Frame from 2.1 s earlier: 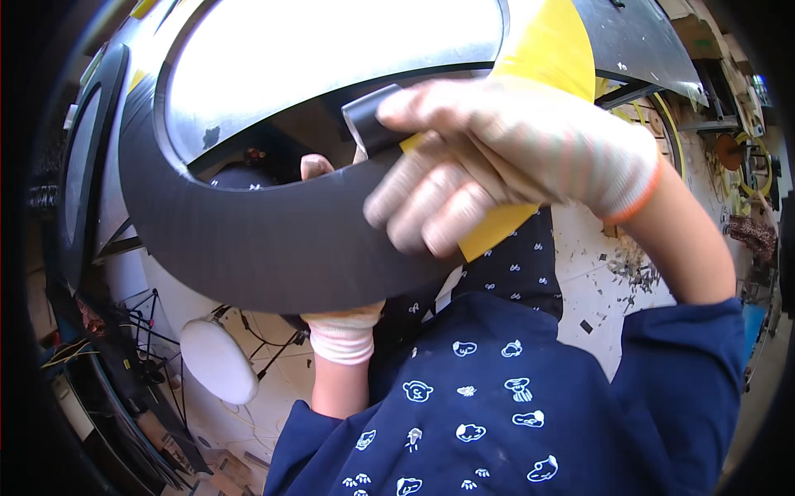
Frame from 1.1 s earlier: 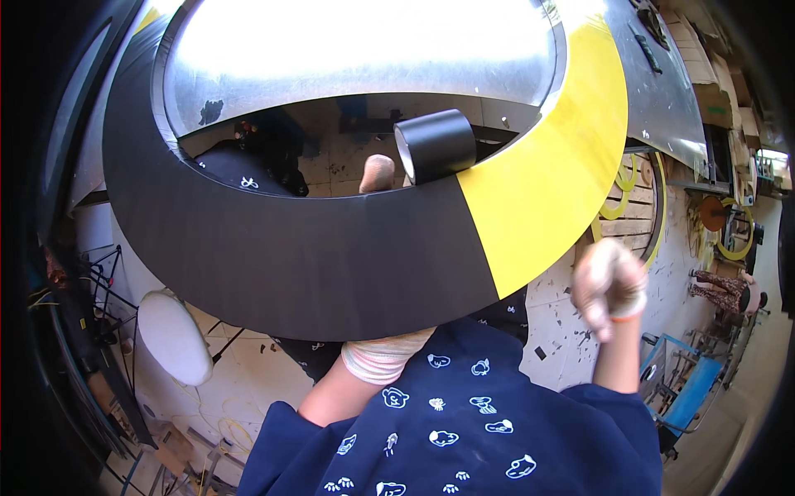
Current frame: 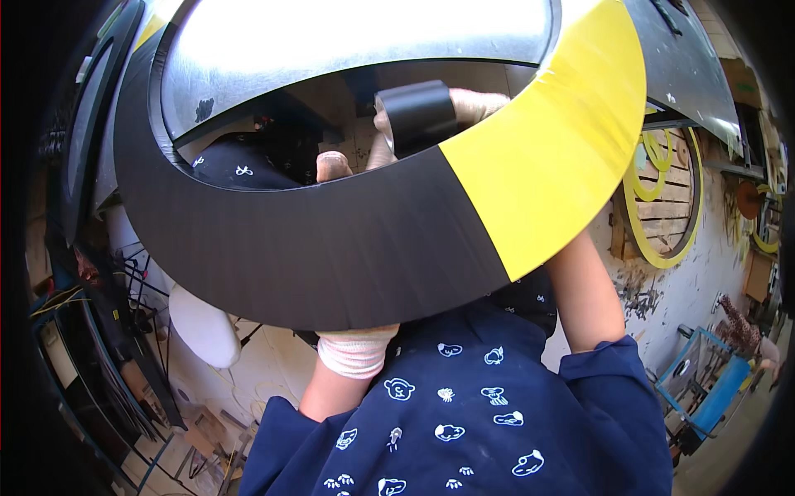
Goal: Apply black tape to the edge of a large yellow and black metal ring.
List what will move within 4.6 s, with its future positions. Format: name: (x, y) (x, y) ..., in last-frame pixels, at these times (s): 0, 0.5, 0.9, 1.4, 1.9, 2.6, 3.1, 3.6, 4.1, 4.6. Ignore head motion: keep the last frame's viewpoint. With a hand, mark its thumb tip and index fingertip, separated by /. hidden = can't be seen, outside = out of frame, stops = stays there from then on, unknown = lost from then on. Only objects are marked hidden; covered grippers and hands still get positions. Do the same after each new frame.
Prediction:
large yellow and black ring: (366, 248) (332, 255) (346, 251) (377, 258) (359, 282) (340, 227) (366, 229) (346, 233) (374, 222) (374, 238)
thin black tape roll: (416, 117) (403, 120) (528, 329) (434, 122) (419, 165) (408, 119) (448, 113) (431, 110) (487, 286) (461, 104)
left hand: (417, 215)/(392, 157) (464, 227)/(430, 141) (425, 198)/(380, 125) (405, 219)/(371, 172) (428, 232)/(412, 168) (430, 215)/(383, 130) (407, 228)/(390, 149) (427, 201)/(395, 134) (420, 188)/(407, 116) (470, 226)/(441, 134)
right hand: (490, 169)/(466, 148) (578, 109)/(476, 125) (532, 348)/(523, 335) (544, 152)/(506, 126) (587, 191)/(561, 166) (437, 29)/(355, 137) (487, 206)/(489, 153) (530, 115)/(456, 154) (482, 299)/(484, 293) (614, 249)/(576, 220)

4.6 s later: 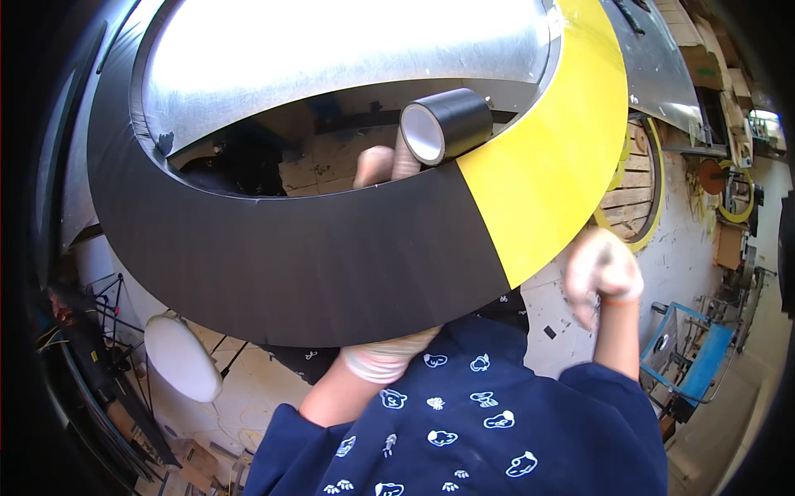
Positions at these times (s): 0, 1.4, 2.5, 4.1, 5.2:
large yellow and black ring: (366, 263) (321, 266) (359, 254) (345, 296) (353, 265)
thin black tape roll: (446, 125) (392, 121) (419, 102) (406, 157) (400, 121)
left hand: (456, 242)/(430, 158) (383, 240)/(339, 191) (408, 223)/(365, 161) (434, 272)/(391, 182) (387, 311)/(354, 259)
right hand: (590, 249)/(551, 225) (514, 241)/(496, 203) (499, 156)/(488, 135) (560, 251)/(538, 236) (448, 207)/(438, 188)

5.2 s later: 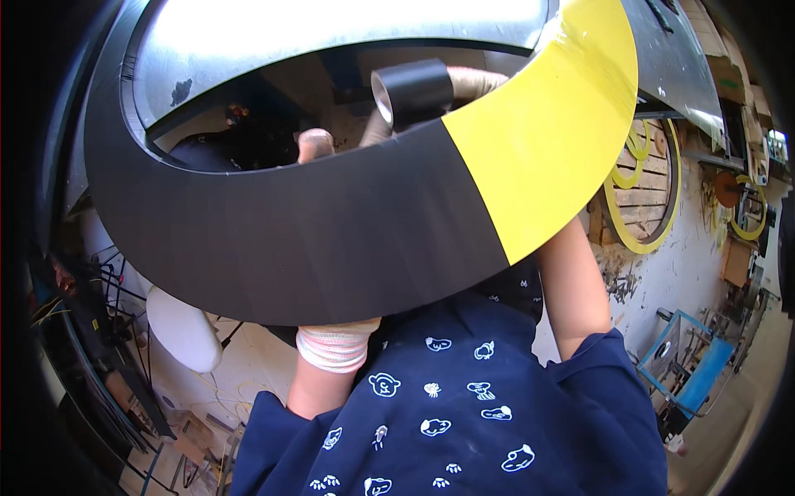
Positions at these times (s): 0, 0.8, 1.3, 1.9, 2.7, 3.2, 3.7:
large yellow and black ring: (354, 236) (322, 240) (344, 218) (311, 248) (365, 218) (359, 205) (351, 200)
thin black tape roll: (412, 93) (472, 113) (393, 82) (399, 48) (406, 90) (438, 146) (469, 208)
left hand: (390, 288)/(356, 230) (418, 182)/(387, 101) (421, 184)/(383, 107) (457, 193)/(421, 109) (384, 226)/(356, 183) (426, 237)/(425, 213) (479, 219)/(475, 192)
right hand: (459, 183)/(450, 165) (566, 147)/(473, 126) (452, 128)/(448, 102) outside/(332, 57) (452, 183)/(449, 149) (453, 187)/(449, 165) (675, 154)/(657, 139)

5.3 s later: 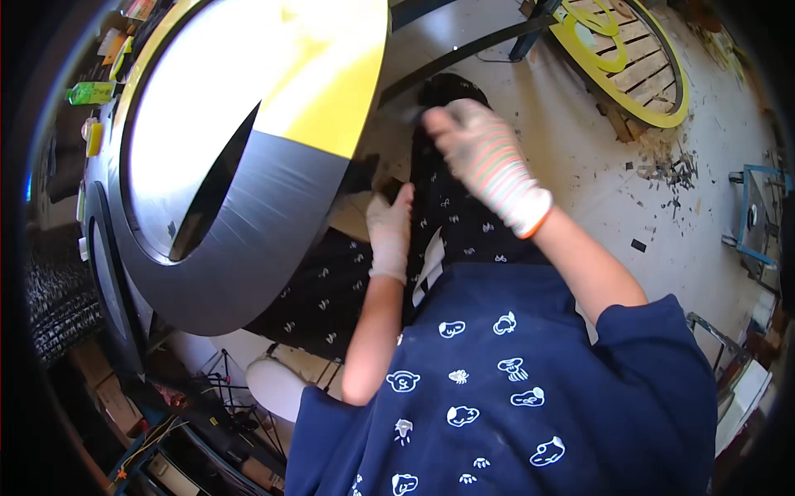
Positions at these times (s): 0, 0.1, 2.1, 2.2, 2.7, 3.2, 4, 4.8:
thin black tape roll: (390, 192) (409, 186) hidden hidden hidden hidden hidden hidden
utility knife: (422, 119) (467, 135) hidden hidden hidden hidden hidden hidden
left hand: (413, 176)/(391, 168) (422, 171)/(409, 158) (376, 116)/(331, 57) (384, 84)/(352, 27) unknown
right hand: (434, 125)/(447, 144) (482, 144)/(478, 155) (707, 254)/(693, 254) (723, 276)/(703, 279) (704, 354)/(688, 349) (747, 353)/(738, 349) unknown

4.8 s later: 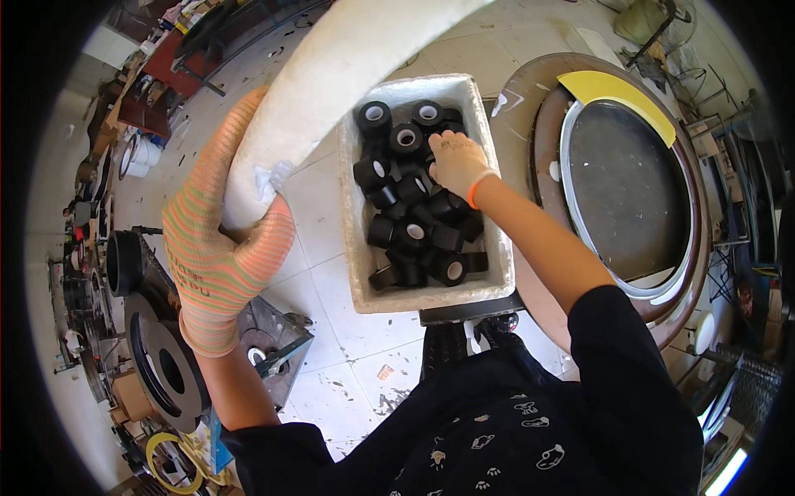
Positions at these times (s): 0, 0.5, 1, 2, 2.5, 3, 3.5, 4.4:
utility knife: hidden hidden hidden outside outside outside (674, 471) (688, 449)
white foam box lid: (342, 68) (326, 76) (429, 179) hidden hidden hidden hidden hidden
thick black tape roll: hidden (404, 141) (621, 300) (655, 458) (662, 488) (668, 493) (675, 463) (689, 445)
left hand: (256, 199)/(250, 104) (247, 208)/(232, 115) (399, 294)/(417, 260) (645, 461)/(656, 452) (662, 493)/(661, 485) (667, 495)/(669, 495) (680, 461)/(673, 461) (691, 443)/(687, 447)
right hand: (436, 169)/(436, 149) (410, 160)/(409, 139) (638, 322)/(613, 280) (661, 467)/(654, 458) outside outside (677, 462)/(674, 465) (685, 447)/(687, 443)

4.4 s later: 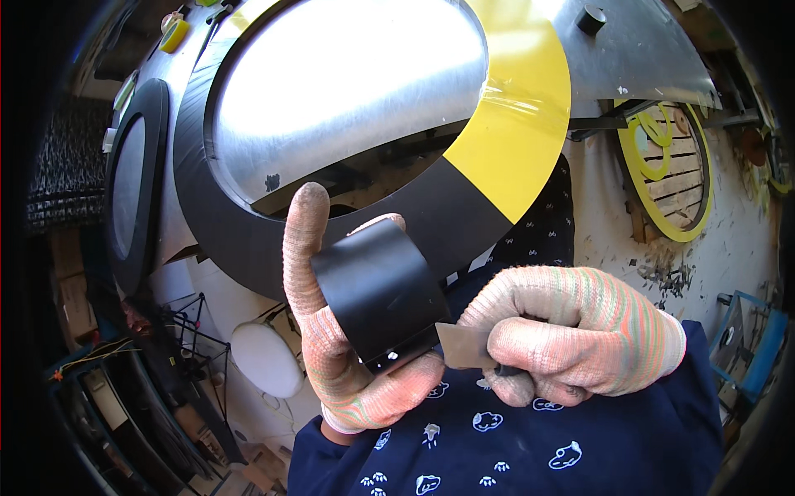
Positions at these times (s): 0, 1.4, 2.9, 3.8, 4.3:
utility knife: (484, 348) (493, 267) (528, 179) (613, 17) (711, 153)
thick black tape roll: (379, 295) (405, 296) (425, 247) (333, 312) (507, 320)
left hand: (441, 383)/(388, 260) (435, 417)/(362, 217) (460, 349)/(413, 202) (385, 389)/(304, 250) (511, 452)/(394, 262)
right hand: (499, 341)/(456, 350) (509, 293)/(472, 254) (527, 242)/(489, 194) outside (502, 379)/(522, 342)

